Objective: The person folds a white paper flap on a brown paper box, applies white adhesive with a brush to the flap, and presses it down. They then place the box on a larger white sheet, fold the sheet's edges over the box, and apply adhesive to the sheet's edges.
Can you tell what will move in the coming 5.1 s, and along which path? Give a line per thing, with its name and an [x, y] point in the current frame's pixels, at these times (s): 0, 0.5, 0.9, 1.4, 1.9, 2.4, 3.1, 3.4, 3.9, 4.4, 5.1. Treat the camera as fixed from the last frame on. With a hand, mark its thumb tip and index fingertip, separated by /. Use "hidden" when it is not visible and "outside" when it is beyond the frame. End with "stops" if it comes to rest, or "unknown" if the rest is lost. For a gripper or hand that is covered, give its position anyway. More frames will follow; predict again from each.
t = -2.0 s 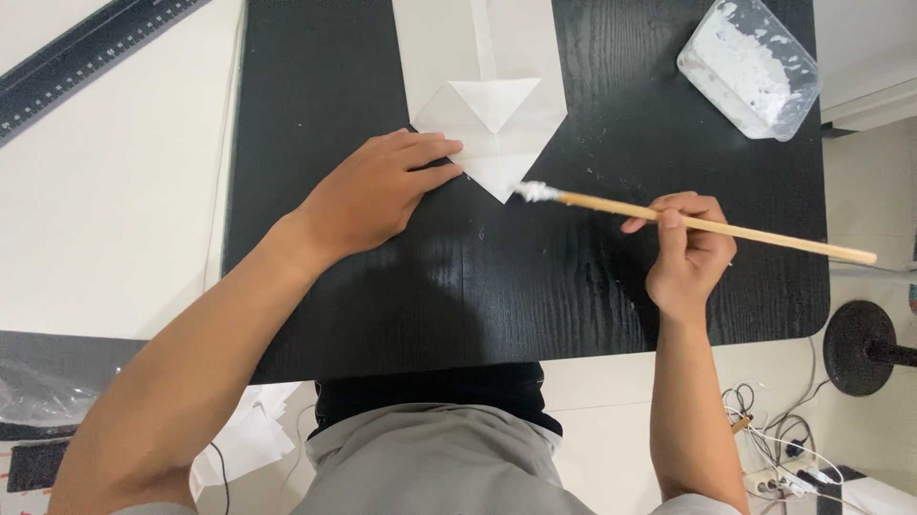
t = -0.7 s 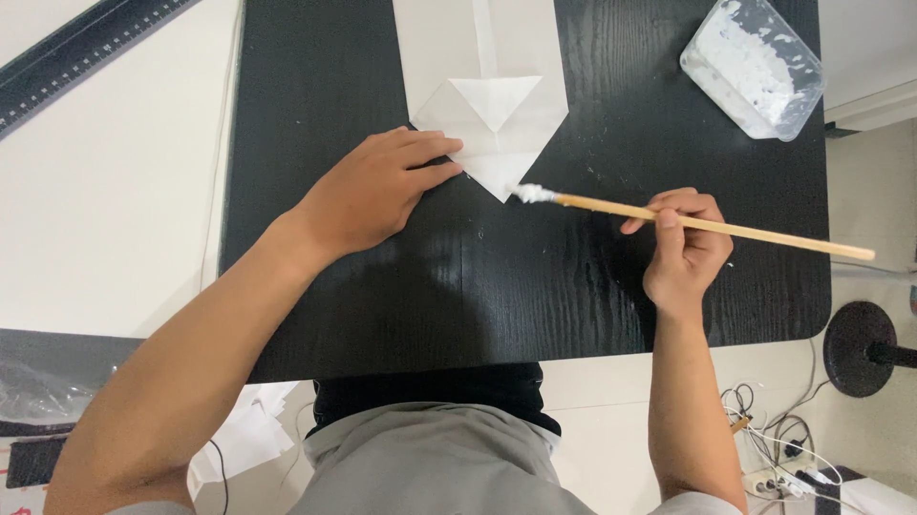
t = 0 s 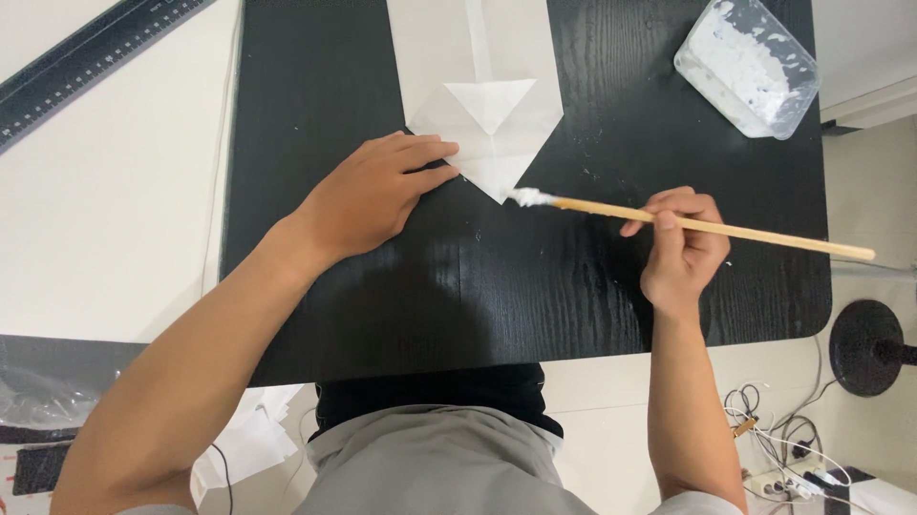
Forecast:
wooden glue brush: [692, 225] [699, 221] [716, 208] [663, 192] [663, 188] [673, 183] [693, 184] [687, 171] [707, 179] [708, 177] [683, 182]
left hand: [425, 183]/[449, 178] [426, 181]/[451, 178] [423, 178]/[448, 166] stops
right hand: [668, 204]/[654, 211] [673, 200]/[658, 206] [669, 182]/[653, 189] [603, 173]/[593, 172] [602, 169]/[592, 168] [600, 167]/[592, 167] [621, 167]/[612, 175] [608, 148]/[594, 156] [650, 160]/[640, 169] [653, 157]/[639, 166] [607, 162]/[591, 171]

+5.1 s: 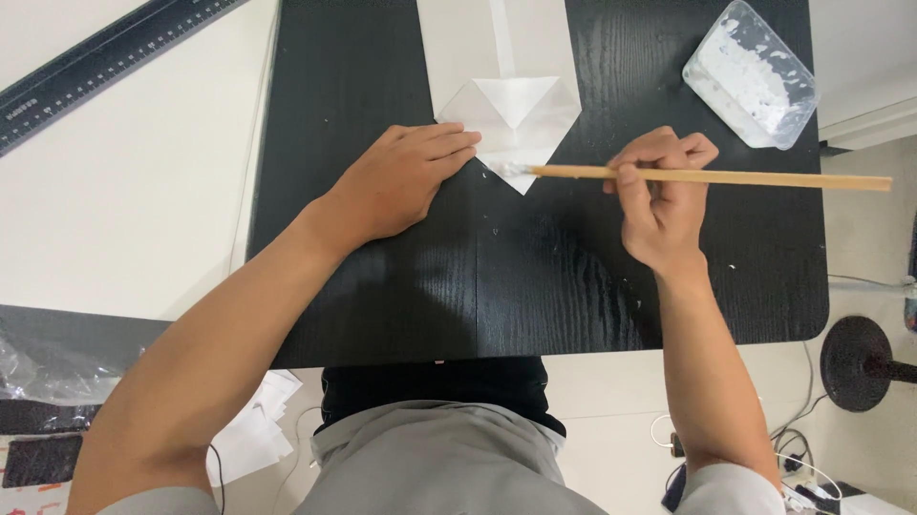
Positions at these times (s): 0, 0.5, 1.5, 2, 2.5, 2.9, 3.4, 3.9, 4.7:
wooden glue brush: [698, 176] [742, 183] [740, 196] [715, 215] [791, 164] [838, 133] [794, 113] stops
folded white paper bag: [504, 76] [505, 75] [505, 74] [503, 72] [504, 75] [500, 87] [494, 164] [496, 189] [489, 184]
brown cardboard template: hidden hidden hidden hidden hidden outside [505, 46] [507, 80] [498, 74]
left hand: [440, 169]/[473, 156] [430, 172]/[476, 151] [433, 172]/[475, 152] [441, 167]/[471, 156] [437, 170]/[478, 155] [448, 172]/[477, 168] [471, 327]/[483, 226] [476, 284]/[460, 242] [470, 261]/[475, 248]
right hand: [626, 156]/[609, 165] [690, 156]/[679, 177] [675, 163]/[666, 177] [649, 180]/[630, 188] [768, 143]/[758, 151] [807, 125]/[813, 114] [725, 174]/[741, 152] [697, 237]/[760, 209] [481, 316]/[474, 272]

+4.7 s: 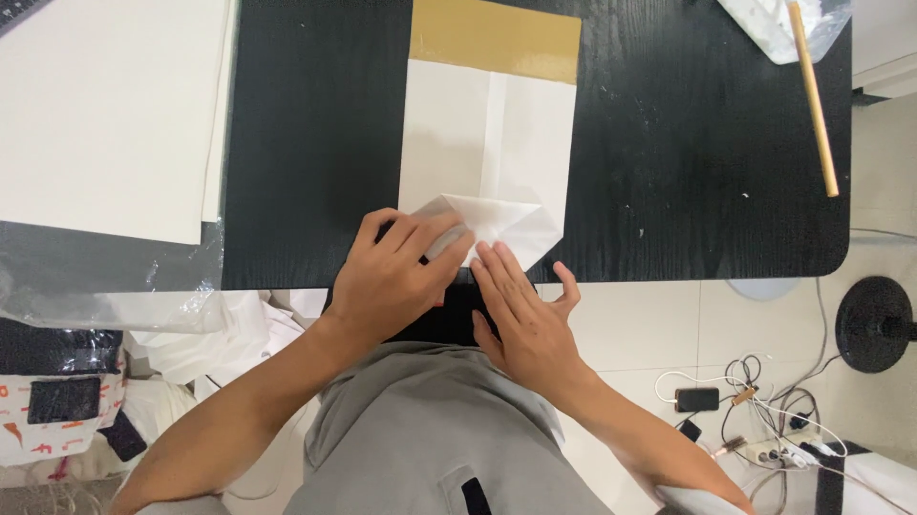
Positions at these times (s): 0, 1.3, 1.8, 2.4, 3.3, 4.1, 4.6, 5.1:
folded white paper bag: [487, 164] [521, 41] [511, 30] [504, 28] [504, 14] [512, 137] [516, 219] [538, 87]
brown cardboard template: [496, 39] outside outside outside outside outside [525, 83] outside
left hand: [465, 250]/[470, 236] [485, 120]/[507, 75] [471, 122]/[484, 124] [451, 127]/[473, 130] [472, 117]/[485, 67] [467, 332]/[468, 220] [453, 316]/[473, 312] [479, 149]/[485, 158]
right hand: [478, 307]/[470, 261] [528, 124]/[536, 65] [527, 111]/[542, 43] [534, 125]/[538, 40] [535, 113]/[533, 63] [520, 351]/[535, 216] [581, 311]/[560, 311] [610, 141]/[600, 177]

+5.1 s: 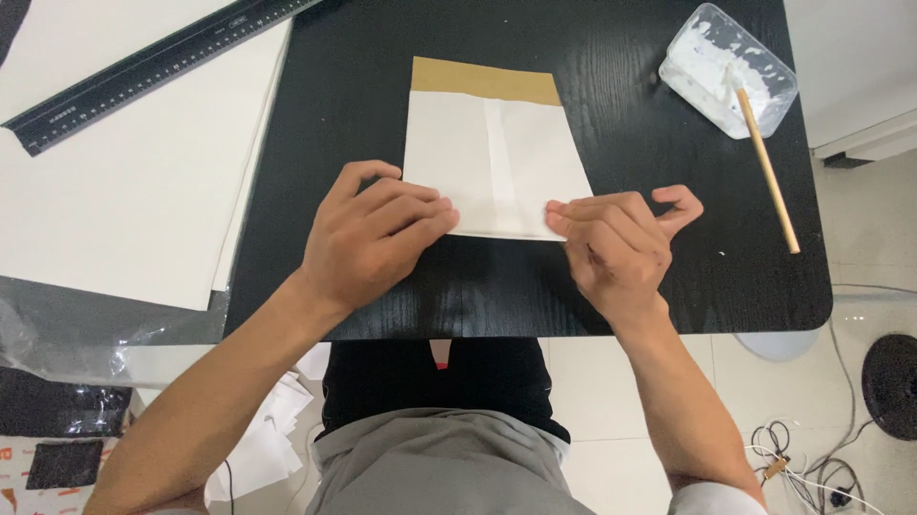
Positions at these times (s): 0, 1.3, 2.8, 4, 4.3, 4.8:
folded white paper bag: [496, 166] [459, 173] [686, 201] outside outside hidden
brown cardboard template: [484, 80] [370, 75] [260, 173] [475, 143] [474, 147] [474, 155]
left hand: [453, 212]/[458, 219] [319, 73]/[296, 105] outside/[60, 42] [431, 85]/[446, 82] [436, 85]/[456, 83] [450, 83]/[457, 76]
right hand: [555, 204]/[551, 232] [529, 265]/[523, 251] [721, 273]/[724, 259] outside outside unknown

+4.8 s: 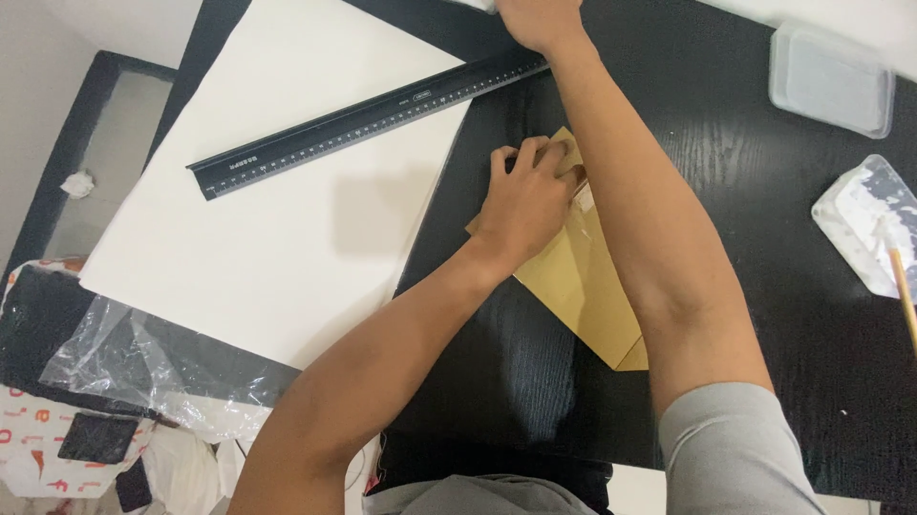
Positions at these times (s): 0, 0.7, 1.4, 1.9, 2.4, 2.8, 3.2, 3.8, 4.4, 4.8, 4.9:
brown cardboard template: [577, 265] [605, 284] [672, 368] [656, 383] stops
black ruler: [384, 116] [384, 116] [384, 116] [372, 122] [195, 80] [219, 80] [189, 176] [189, 176] [189, 176] [203, 104] [203, 99]
flat white paper sheet: [279, 179] [279, 179] [279, 179] [279, 179] [279, 179] [279, 179] [282, 263] [273, 255] [249, 273] [276, 273] [276, 272]
left hand: [567, 187]/[574, 178] [561, 180]/[564, 177] [514, 156]/[511, 162] [328, 97]/[328, 103] [165, 29]/[156, 9] [227, 80]/[213, 38] [384, 246]/[341, 213] [348, 232]/[340, 225] [340, 266]/[329, 240] [222, 195]/[219, 170] [213, 194]/[216, 171]

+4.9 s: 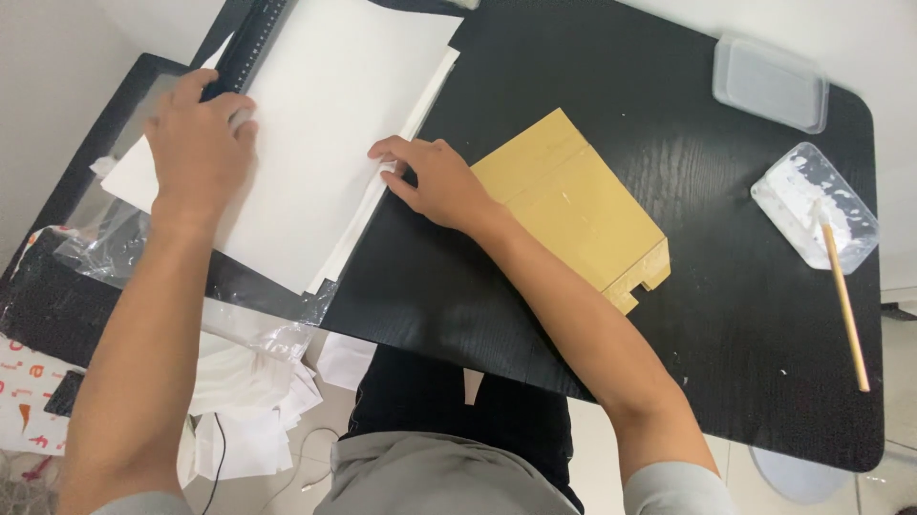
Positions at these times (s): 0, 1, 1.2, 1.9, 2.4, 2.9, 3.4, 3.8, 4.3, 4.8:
brown cardboard template: [573, 209] [573, 209] [573, 209] [698, 357] [761, 281] [625, 187] [628, 182] [625, 184] [637, 189] [647, 188]
black ruler: [246, 50] [224, 75] stops
flat white paper sheet: [294, 136] [495, 202] [534, 213] [552, 200] [573, 247] [580, 235] [586, 239] [586, 244] [587, 246] [595, 234]
left hand: [245, 127]/[249, 109] [315, 128]/[336, 115] [478, 181]/[481, 170] [541, 209]/[544, 182] [557, 247]/[564, 215] [532, 194]/[539, 189] [526, 194]/[542, 173] [525, 194]/[536, 173] [511, 186]/[521, 175] [531, 190]/[533, 167]
right hand: [386, 173]/[370, 159] [549, 248]/[552, 204] [586, 267]/[609, 210] [689, 375]/[743, 334] [849, 311]/[867, 287] [675, 211]/[689, 180] [656, 223]/[673, 185] [653, 223]/[668, 192] [666, 218]/[679, 192] [691, 208]/[695, 181]

